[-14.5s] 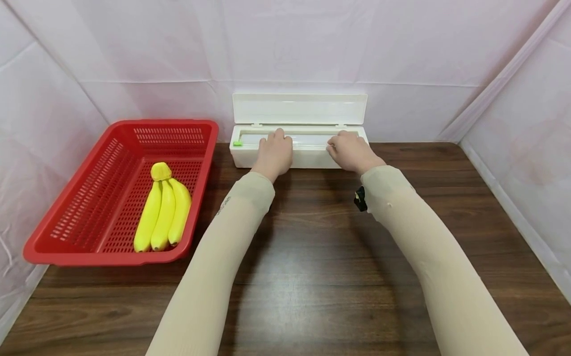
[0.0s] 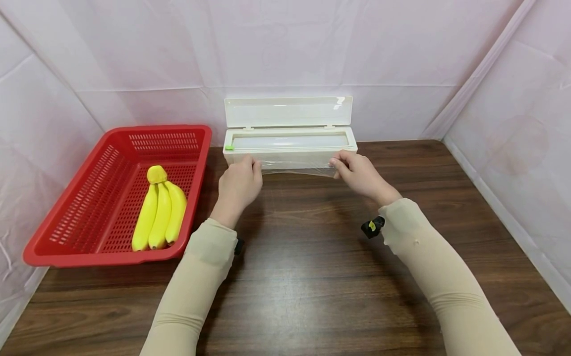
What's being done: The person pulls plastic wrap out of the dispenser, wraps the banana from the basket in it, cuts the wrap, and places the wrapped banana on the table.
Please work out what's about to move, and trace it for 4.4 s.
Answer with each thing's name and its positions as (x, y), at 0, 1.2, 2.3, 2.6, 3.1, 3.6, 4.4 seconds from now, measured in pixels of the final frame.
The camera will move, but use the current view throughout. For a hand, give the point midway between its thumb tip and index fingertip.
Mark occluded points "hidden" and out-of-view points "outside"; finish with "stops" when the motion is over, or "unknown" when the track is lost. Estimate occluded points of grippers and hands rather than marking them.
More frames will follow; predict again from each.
clear plastic wrap: (294, 162) (294, 171) (294, 174) (294, 175) (293, 176) stops
left hand: (260, 168) (262, 181) (266, 197) (263, 197) (263, 198) (266, 203) (265, 208)
right hand: (331, 165) (332, 178) (329, 191) (329, 197) (329, 200) (329, 202) (329, 207)

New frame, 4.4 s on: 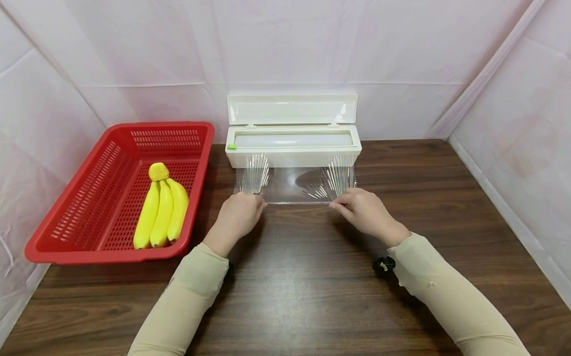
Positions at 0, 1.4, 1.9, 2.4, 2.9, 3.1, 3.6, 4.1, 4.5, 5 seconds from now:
clear plastic wrap: (296, 179) (297, 183) (297, 185) (296, 187) (296, 189) (296, 190) (296, 192) stops
left hand: (268, 206) (267, 215) (264, 220) (265, 225) (263, 229) (264, 232) (264, 236) (264, 240) (264, 242) (263, 245)
right hand: (332, 206) (336, 213) (335, 218) (335, 222) (335, 227) (335, 229) (335, 233) (335, 235) (336, 239) (336, 243)

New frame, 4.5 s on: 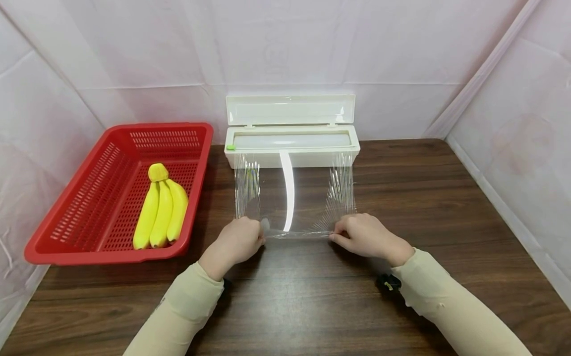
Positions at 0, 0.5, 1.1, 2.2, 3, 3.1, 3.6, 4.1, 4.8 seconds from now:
left hand: (264, 241) (263, 245) (262, 249) (261, 253) (262, 247) (261, 245) (258, 243) (256, 252) (257, 257)
right hand: (335, 238) (335, 242) (336, 246) (339, 251) (336, 245) (337, 243) (341, 241) (342, 249) (343, 253)

